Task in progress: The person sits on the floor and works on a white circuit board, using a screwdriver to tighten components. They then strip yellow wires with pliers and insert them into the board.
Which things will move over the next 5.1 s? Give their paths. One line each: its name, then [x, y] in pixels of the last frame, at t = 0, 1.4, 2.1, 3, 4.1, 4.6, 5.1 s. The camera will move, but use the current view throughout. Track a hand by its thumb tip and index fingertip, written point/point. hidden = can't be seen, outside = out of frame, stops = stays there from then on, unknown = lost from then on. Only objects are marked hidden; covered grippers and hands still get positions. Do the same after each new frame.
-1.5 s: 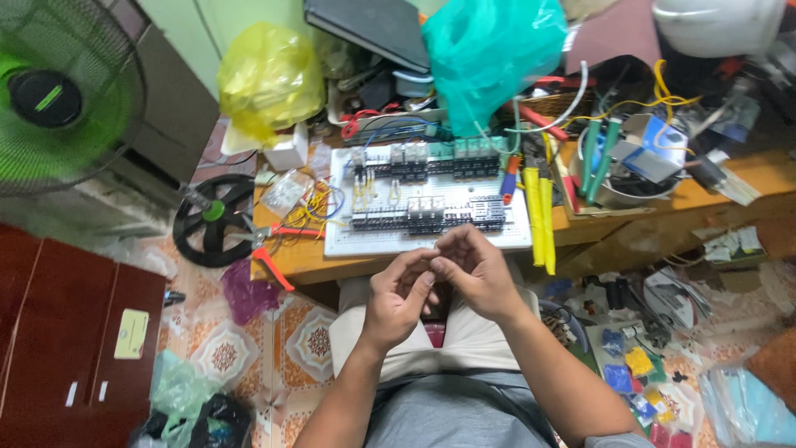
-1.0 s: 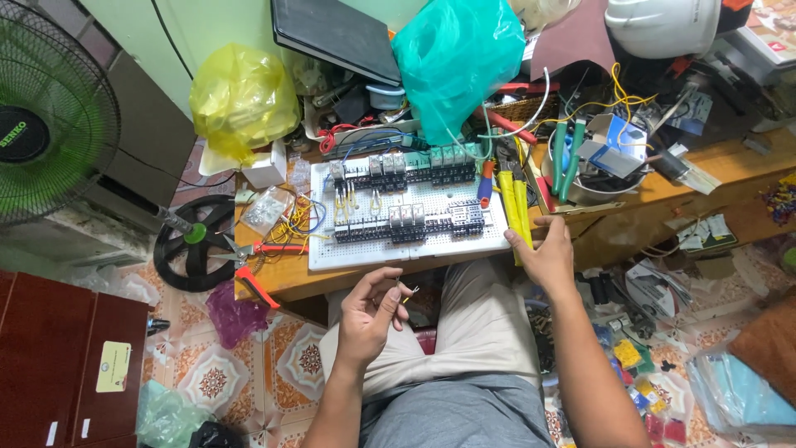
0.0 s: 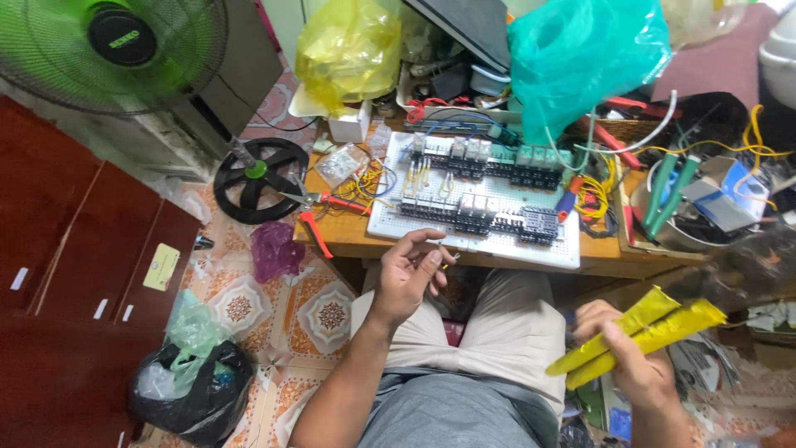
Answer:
yellow-handled crimping pliers: [678, 311] [537, 288] [537, 275] [533, 207] [522, 196] [539, 217] [609, 232]
short yellow wire: [446, 261] hidden hidden hidden hidden hidden [448, 176]
left hand: [440, 253]/[444, 237] [463, 295]/[476, 283] [464, 277]/[476, 263] [471, 188]/[481, 176] [462, 177]/[470, 162] [479, 182]/[491, 165] [437, 163]/[443, 150]
right hand: [609, 326]/[579, 340] [592, 308]/[549, 262] [579, 304]/[555, 247] [562, 234]/[561, 199] [556, 223]/[560, 213] [568, 250]/[556, 221] [590, 284]/[606, 266]

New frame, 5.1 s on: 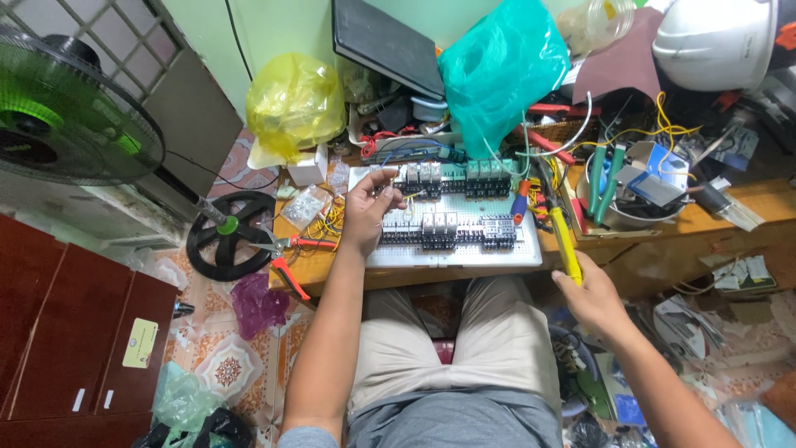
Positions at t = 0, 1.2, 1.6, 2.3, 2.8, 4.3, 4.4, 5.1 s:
yellow-handled crimping pliers: [558, 221] [505, 221] stops
short yellow wire: [404, 197] [409, 191] [408, 194] [392, 191] [400, 186] [414, 189] [414, 188] [385, 185]
left hand: [392, 187]/[395, 174] [402, 186]/[396, 182] [406, 186]/[398, 183] [389, 180]/[389, 180] [381, 181]/[385, 189] [412, 190]/[413, 190] [413, 190]/[413, 190] [385, 188]/[383, 192]
right hand: [553, 273]/[565, 253] [423, 189]/[421, 181] [416, 189]/[414, 190] [392, 201]/[393, 191] [416, 184]/[416, 180] [424, 184]/[426, 169] [424, 182]/[425, 168] [513, 188]/[520, 183]

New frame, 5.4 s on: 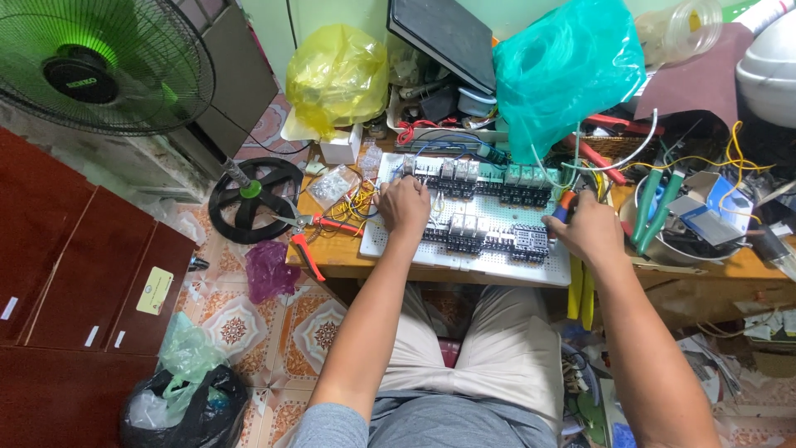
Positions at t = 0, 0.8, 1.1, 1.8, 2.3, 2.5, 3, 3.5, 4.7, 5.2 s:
blue and orange screwdriver: [562, 209] [584, 211] [592, 206] [573, 211] [565, 222] [558, 222] [453, 166] [424, 157] [423, 160] [424, 164]
right hand: [550, 219]/[577, 207] [592, 217]/[601, 211] [609, 215]/[617, 204] [596, 221]/[611, 202] [590, 229]/[599, 215] [583, 231]/[594, 216] [468, 162]/[459, 145] [431, 146]/[425, 140] [423, 166]/[421, 146] [426, 166]/[426, 144]

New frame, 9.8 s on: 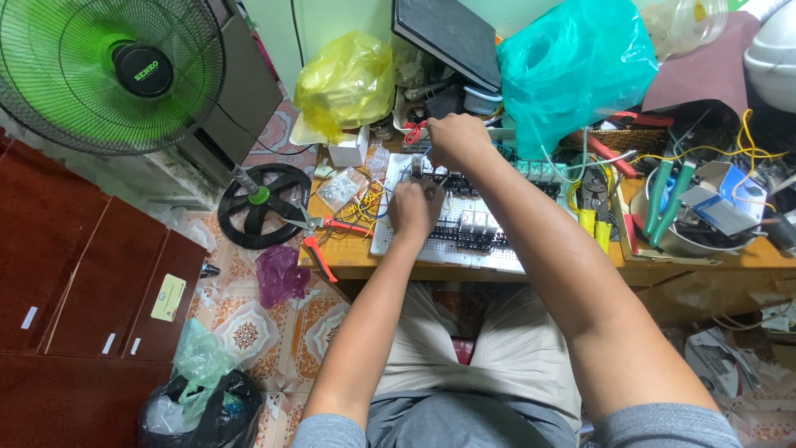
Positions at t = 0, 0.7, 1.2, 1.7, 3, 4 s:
blue and orange screwdriver: [433, 162] [436, 160] [450, 113] [475, 158] [472, 168] [490, 146]
left hand: [422, 189]/[428, 193] [432, 179]/[432, 179] [432, 187]/[434, 188] [445, 181]/[443, 184] [448, 185]/[447, 184] [438, 187]/[435, 199]
right hand: [435, 160]/[437, 135] [435, 161]/[437, 139] [432, 115]/[447, 115] [456, 169]/[456, 158] [458, 180]/[457, 168] [472, 147]/[478, 140]

